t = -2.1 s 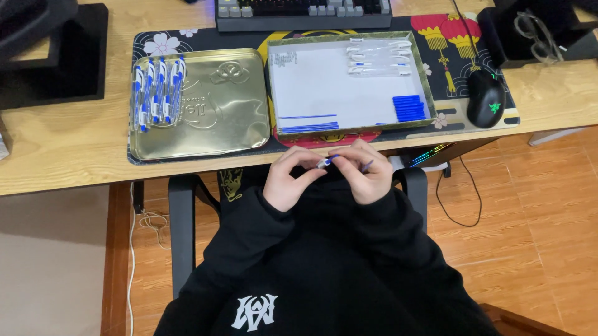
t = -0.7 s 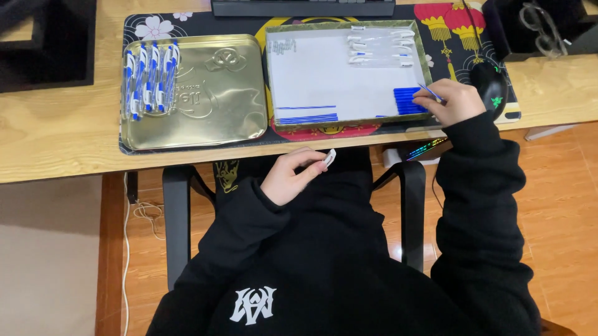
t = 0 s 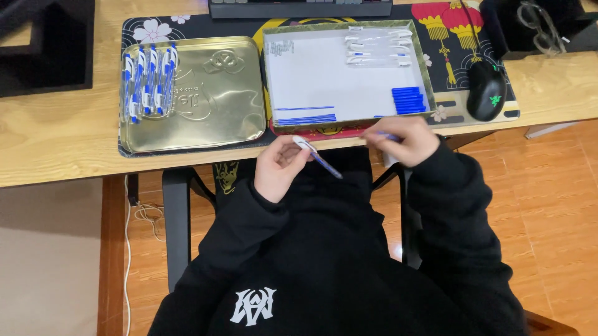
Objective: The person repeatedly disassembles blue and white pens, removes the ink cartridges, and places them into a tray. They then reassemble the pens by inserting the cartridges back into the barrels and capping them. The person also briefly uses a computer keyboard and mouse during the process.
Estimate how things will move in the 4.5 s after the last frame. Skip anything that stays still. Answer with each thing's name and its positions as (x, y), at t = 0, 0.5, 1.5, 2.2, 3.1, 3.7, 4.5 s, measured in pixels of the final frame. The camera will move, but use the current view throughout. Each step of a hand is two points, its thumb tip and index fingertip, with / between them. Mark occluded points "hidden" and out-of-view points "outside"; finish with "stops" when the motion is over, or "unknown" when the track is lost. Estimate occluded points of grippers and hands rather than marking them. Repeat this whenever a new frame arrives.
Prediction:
clear pen barrel with white clip: (317, 157) (344, 138) (391, 22) (373, 32) hidden hidden hidden
thin blue ink refill: (388, 136) (391, 127) (414, 4) (374, 32) (311, 29) (298, 23) (297, 89)
thin blue ink refill: hidden hidden (317, 133) (319, 132) (305, 115) (292, 107) (268, 104)
left hand: (309, 152)/(305, 140) (310, 151)/(311, 141) (312, 153)/(321, 145) (314, 155)/(321, 146) (304, 145)/(315, 143) (294, 142)/(309, 137) (293, 139)/(305, 134)
right hand: (364, 136)/(362, 140) (356, 136)/(353, 126) (388, 9)/(397, 5) (376, 42)/(380, 29) (298, 50)/(310, 61) (288, 35)/(293, 57) (283, 113)/(278, 107)

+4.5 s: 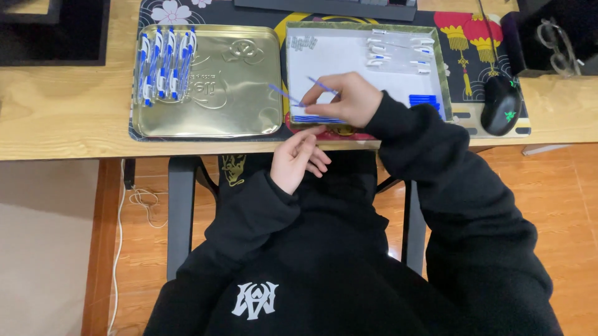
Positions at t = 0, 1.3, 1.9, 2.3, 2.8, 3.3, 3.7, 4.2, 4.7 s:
black computer mouse: (501, 105) (501, 105) (503, 88) (489, 84) (486, 69) (472, 73) (467, 75) (473, 72) (488, 89)
thin blue ink refill: (323, 86) (354, 75) (503, 65) (485, 74) (485, 65) (478, 72) (474, 72) (481, 70) hidden
thin blue ink refill: (292, 99) (322, 116) (322, 116) hidden hidden hidden hidden hidden hidden
clear pen with white clip: (188, 63) (188, 63) (188, 63) (188, 63) (188, 63) (188, 63) (193, 65) (239, 78) (269, 107)
left hand: (313, 136)/(324, 133) (314, 138)/(332, 143) (318, 137)/(336, 144) (320, 138)/(337, 145) (294, 126)/(308, 123) (214, 89)/(200, 85) (185, 101)/(181, 66) (238, 115)/(235, 96) (267, 122)/(284, 115)
right hand: (306, 109)/(301, 102) (352, 80)/(341, 74) (505, 70)/(508, 64) (478, 85)/(494, 69) (474, 69)/(485, 59) (463, 71)/(475, 60) (460, 73)/(470, 61) (464, 73)/(483, 58) (541, 89)/(533, 76)

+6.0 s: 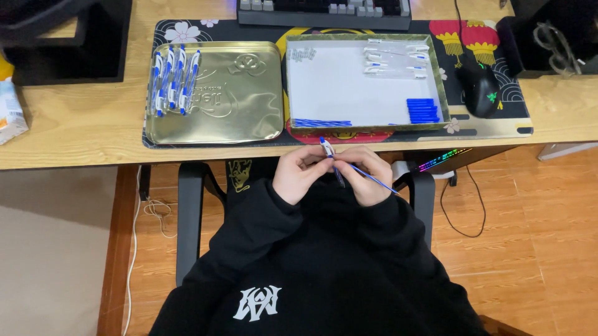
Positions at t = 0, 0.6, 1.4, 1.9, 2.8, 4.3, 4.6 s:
black computer mouse: (480, 91) (480, 91) (480, 91) hidden hidden (481, 74) (483, 74)
thin blue ink refill: (374, 179) (382, 176) (387, 170) (479, 80) (425, 76) (489, 63) (489, 61)
clear pen with white clip: (333, 161) (333, 164) (345, 166) (347, 165) (341, 162) (343, 163) (337, 165)
blue pen plunger: (322, 140) (329, 149) (357, 162) (445, 88) (418, 96) stops
left hand: (333, 161)/(331, 149) (339, 168)/(336, 154) (343, 172)/(344, 164) (342, 173)/(346, 166) (340, 172)/(344, 163) (341, 173)/(344, 164) (337, 169)/(341, 150)
right hand: (334, 159)/(336, 156) (344, 159)/(341, 161) (353, 160)/(352, 154) (449, 74)/(447, 69) (420, 89)/(419, 83) (474, 78)/(489, 62) (478, 75)/(492, 64)

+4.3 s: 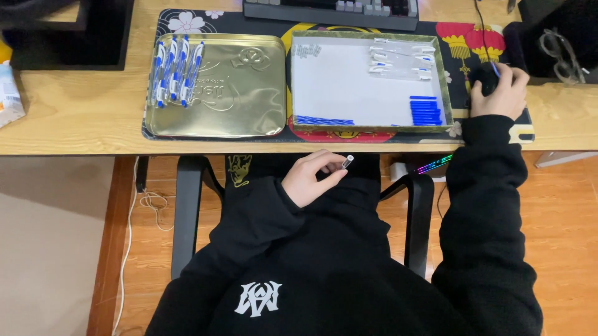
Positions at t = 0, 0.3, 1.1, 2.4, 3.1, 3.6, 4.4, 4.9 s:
thin blue ink refill: (495, 69) (495, 67) (497, 70) (415, 77) (447, 13) (415, 33) (414, 30) (349, 65)
clear pen with white clip: (347, 162) (339, 165) (338, 170) (374, 53) (411, 11) (406, 38) stops
thin blue ink refill: hidden hidden hidden (329, 129) (330, 126) (326, 125) (329, 122) (313, 113)
left hand: (343, 172)/(347, 164) (339, 168)/(345, 150) (339, 166)/(343, 140) (316, 148)/(325, 149) (317, 147)/(325, 147) (317, 146)/(323, 147) (316, 146)/(321, 149) (309, 139)/(313, 141)
right hand: (480, 83)/(495, 67) (483, 81)/(498, 70) (496, 72)/(504, 64) (359, 68)/(352, 56) (413, 16)/outside (410, 38)/(414, 32) (403, 30)/(403, 29) (315, 85)/(310, 86)

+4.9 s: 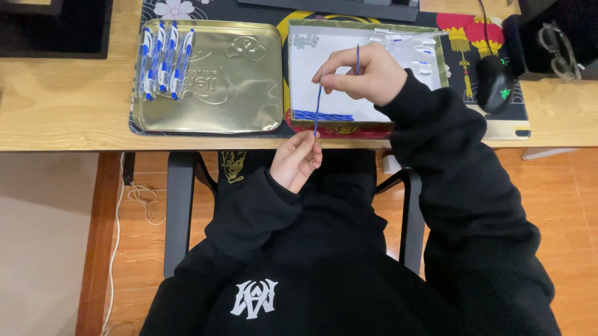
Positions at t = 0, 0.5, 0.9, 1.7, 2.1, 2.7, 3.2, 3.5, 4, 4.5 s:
black computer mouse: (494, 84) (494, 84) (493, 80) (490, 74) (476, 79) (494, 74) (484, 74) (485, 74) (495, 72) (494, 72)
thin blue ink refill: (358, 60) (341, 22) (461, 5) (492, 74) (481, 83) (492, 74) (486, 77) (488, 77) (493, 74) (492, 74)
thin blue ink refill: (318, 109) (325, 108) (326, 108) (318, 97) (336, 104) (345, 119) (320, 126) (330, 125) stops
left hand: (313, 136)/(316, 138) (313, 137)/(316, 138) (313, 137)/(316, 139) (312, 133)/(318, 141) (320, 140)/(322, 145) (329, 152)/(342, 139) (333, 155)/(330, 155) (333, 153)/(341, 151) stops
right hand: (322, 80)/(316, 81) (329, 36)/(341, 42) (454, 5)/(443, 22) (482, 77)/(499, 61) (470, 81)/(480, 63) (487, 76)/(500, 61) (479, 78)/(491, 62) (481, 77)/(492, 63) (488, 74)/(501, 62) (487, 74)/(501, 61)

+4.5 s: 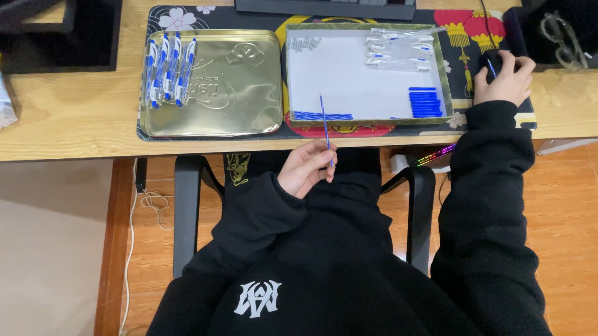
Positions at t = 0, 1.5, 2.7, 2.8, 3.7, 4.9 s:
thin blue ink refill: (326, 129) (323, 110) (331, 116) (331, 117) (326, 115) (326, 115)
blue and white pen: (186, 71) (186, 71) (186, 71) (186, 71) (196, 71) (297, 132)
left hand: (332, 153)/(336, 151) (299, 96)/(298, 104) (335, 132)/(323, 118) (334, 131)/(325, 116) (193, 84)/(184, 77) (302, 137)/(299, 127)

